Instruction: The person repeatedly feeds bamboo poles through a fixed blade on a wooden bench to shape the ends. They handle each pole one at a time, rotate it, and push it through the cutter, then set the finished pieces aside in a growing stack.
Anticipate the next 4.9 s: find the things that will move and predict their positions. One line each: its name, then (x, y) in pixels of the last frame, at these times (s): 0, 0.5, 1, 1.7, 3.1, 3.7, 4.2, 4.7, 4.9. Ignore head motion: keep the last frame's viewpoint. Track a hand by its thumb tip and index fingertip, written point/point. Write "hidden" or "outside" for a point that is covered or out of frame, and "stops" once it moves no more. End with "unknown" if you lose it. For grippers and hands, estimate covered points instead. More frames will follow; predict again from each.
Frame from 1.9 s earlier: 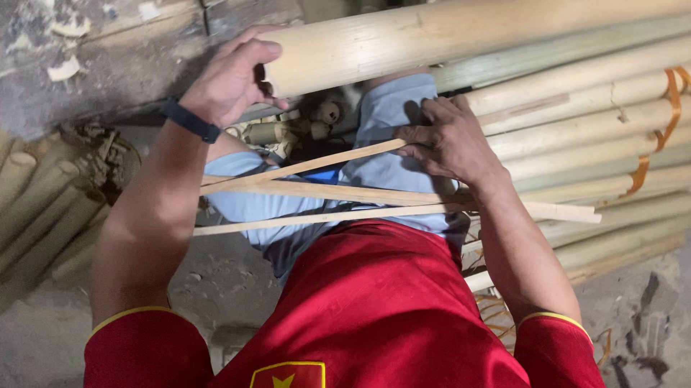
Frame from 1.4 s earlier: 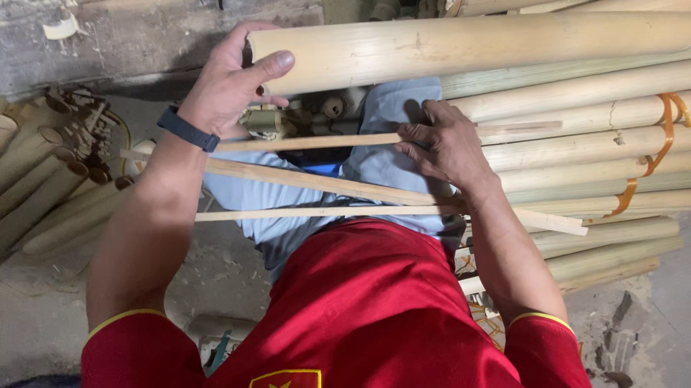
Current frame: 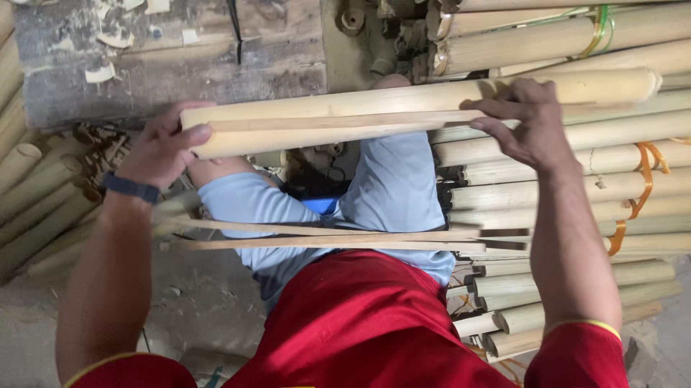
pale bamboo pole: (421, 110) (438, 107) (438, 109) (391, 111) (363, 107) (371, 99) (377, 100) (396, 99) (385, 104)
thin bamboo strip: (394, 119) (414, 104) (417, 111) (310, 165) stops
thin bamboo strip: hidden hidden hidden hidden (335, 227) (404, 148) (326, 250) (323, 194) (323, 194)
thin bamboo strip: (340, 242) (340, 242) (340, 242) (340, 242) (340, 242) (340, 242) (332, 211) (377, 130) (380, 84)
left hand: (205, 130)/(214, 108) (205, 133)/(211, 114) (208, 142)/(213, 124) (174, 153)/(177, 135) (171, 150)/(173, 132) stops
right hand: (473, 130)/(479, 109) (463, 112)/(469, 84) (473, 117)/(482, 97) (340, 242)/(342, 231) (344, 237)/(335, 224) (415, 154)/(423, 132) (333, 247)/(327, 220) (391, 144)/(374, 124) (383, 101)/(367, 91)

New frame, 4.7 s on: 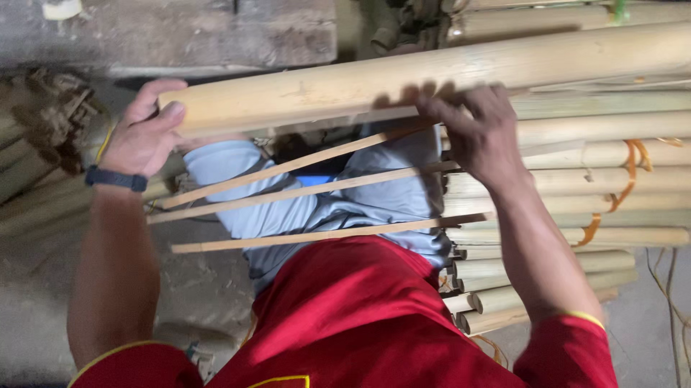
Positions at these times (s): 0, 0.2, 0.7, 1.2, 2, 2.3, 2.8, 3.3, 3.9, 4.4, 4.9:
pale bamboo pole: (437, 78) (432, 81) (449, 65) (441, 14) outside outside outside outside outside outside outside
thin bamboo strip: (421, 110) (427, 59) (428, 47) (438, 7) outside outside hidden hidden hidden outside outside
left hand: (180, 113)/(182, 86) (178, 112)/(180, 90) (179, 88)/(189, 79) (162, 32)/(175, 16) outside outside outside outside outside outside outside
right hand: (439, 127)/(428, 104) (435, 78)/(423, 66) (476, 60)/(454, 47) (447, 51)/outside outside outside outside outside outside outside outside

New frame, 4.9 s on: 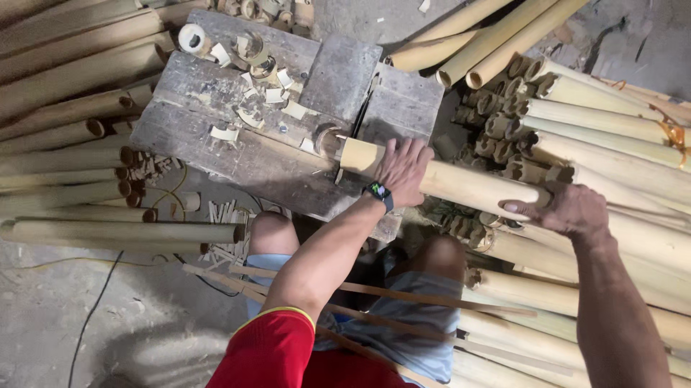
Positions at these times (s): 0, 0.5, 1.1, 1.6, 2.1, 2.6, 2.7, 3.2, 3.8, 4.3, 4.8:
pale bamboo pole: (534, 203) (526, 198) (541, 211) (507, 281) (497, 379) (511, 369) (530, 265) (411, 263) (489, 285) (511, 256) (483, 239)
thin bamboo strip: (534, 186) (530, 187) (536, 179) (557, 237) (504, 310) (519, 316) (536, 251) (430, 243) (536, 264) (531, 233) (520, 216)
left hand: (417, 187)/(427, 153) (416, 177)/(434, 145) (428, 194)/(434, 137) (383, 237)/(352, 186) (383, 288)/(343, 268) (390, 297)/(352, 280) (381, 262)/(342, 233) (403, 255)/(426, 205) (430, 225)/(421, 213) (324, 148)/(313, 142) (385, 195)/(387, 168)
right hand: (509, 207)/(535, 185) (506, 216)/(542, 187) (520, 181)/(542, 204) (576, 250)/(580, 251) (557, 298)/(558, 277) (618, 312)/(596, 266) (622, 289)/(604, 247) (499, 259)/(518, 217) (498, 276)/(521, 245) (514, 274)/(529, 233) (496, 252)/(516, 214)

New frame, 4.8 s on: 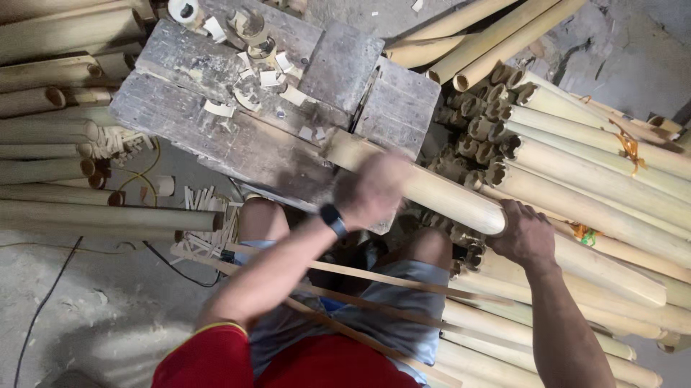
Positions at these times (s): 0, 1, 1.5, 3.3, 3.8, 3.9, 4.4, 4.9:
pale bamboo pole: (493, 219) (489, 192) (503, 197) (115, 151) outside outside hidden hidden
thin bamboo strip: (507, 205) (504, 188) (509, 188) (497, 218) (508, 267) (510, 276) (519, 317) outside
left hand: (395, 178)/(400, 151) (407, 164)/(428, 142) (431, 191)/(430, 145) (247, 204)/(234, 188) (85, 40)/(49, 45) (181, 26)/outside (327, 134)/(324, 125) (469, 270)/(474, 255)
right hand: (485, 238)/(504, 203) (482, 225)/(504, 190) (494, 229)/(515, 194) (494, 230)/(511, 231) unknown

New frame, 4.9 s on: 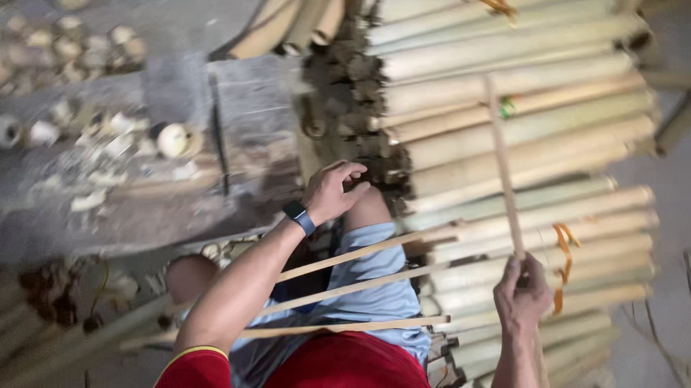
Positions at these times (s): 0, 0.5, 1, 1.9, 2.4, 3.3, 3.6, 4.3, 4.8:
greenish bamboo pole: (524, 121) (563, 124) (557, 153) (440, 208) (406, 212) (369, 256) (386, 239) (405, 168) (370, 136)
thin bamboo strip: (351, 255) (351, 255) (351, 255) (351, 255) (351, 255) (358, 213) (350, 196) (420, 145) (407, 118)
thin bamboo strip: (519, 253) (512, 295) (514, 297) (373, 182) (345, 311) (331, 313) stops
left hand: (367, 183)/(364, 167) (434, 170)/(417, 137) (383, 192)/(377, 162) (223, 251)/(233, 234) (235, 248)/(231, 224) (209, 282)/(211, 251) (217, 265)/(211, 252) (182, 155)/(160, 136) (276, 160)/(274, 145)
right hand: (514, 258)/(518, 256) (520, 297)/(524, 290) (522, 290)/(526, 278) (383, 197)/(381, 177) (355, 327)/(353, 315) (393, 230)/(393, 210) (386, 210)/(384, 189) (421, 179)/(417, 144) (397, 152)/(391, 114)

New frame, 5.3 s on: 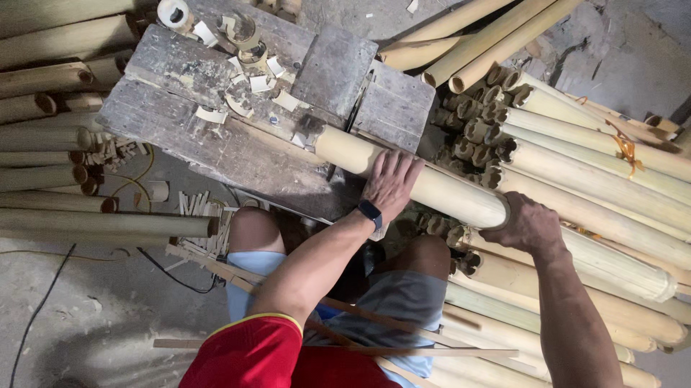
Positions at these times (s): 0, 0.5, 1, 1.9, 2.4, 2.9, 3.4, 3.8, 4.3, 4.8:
greenish bamboo pole: (493, 212) (497, 207) (498, 198) (471, 265) (453, 272) (447, 291) (448, 299) (652, 290) (466, 267) (467, 231)
thin bamboo strip: (502, 197) (500, 191) (507, 186) (477, 241) (458, 249) (447, 283) (445, 295) (650, 306) (476, 268) (482, 218)
left hand: (408, 182)/(423, 152) (423, 206)/(428, 160) (425, 197)/(439, 150) (312, 189)/(301, 177) (312, 232)/(310, 178) (330, 249)/(303, 236) (325, 279)/(302, 270) (374, 286)/(363, 239) (405, 214)/(402, 197) (409, 240)/(399, 201)
right hand: (481, 236)/(504, 195) (484, 234)/(500, 191) (483, 226)/(506, 186) (468, 286)/(484, 241) (443, 292)/(476, 255) (466, 281)/(472, 259) (488, 295)/(468, 276) (656, 293)/(667, 299) (473, 303)/(487, 255) (475, 258)/(497, 224)

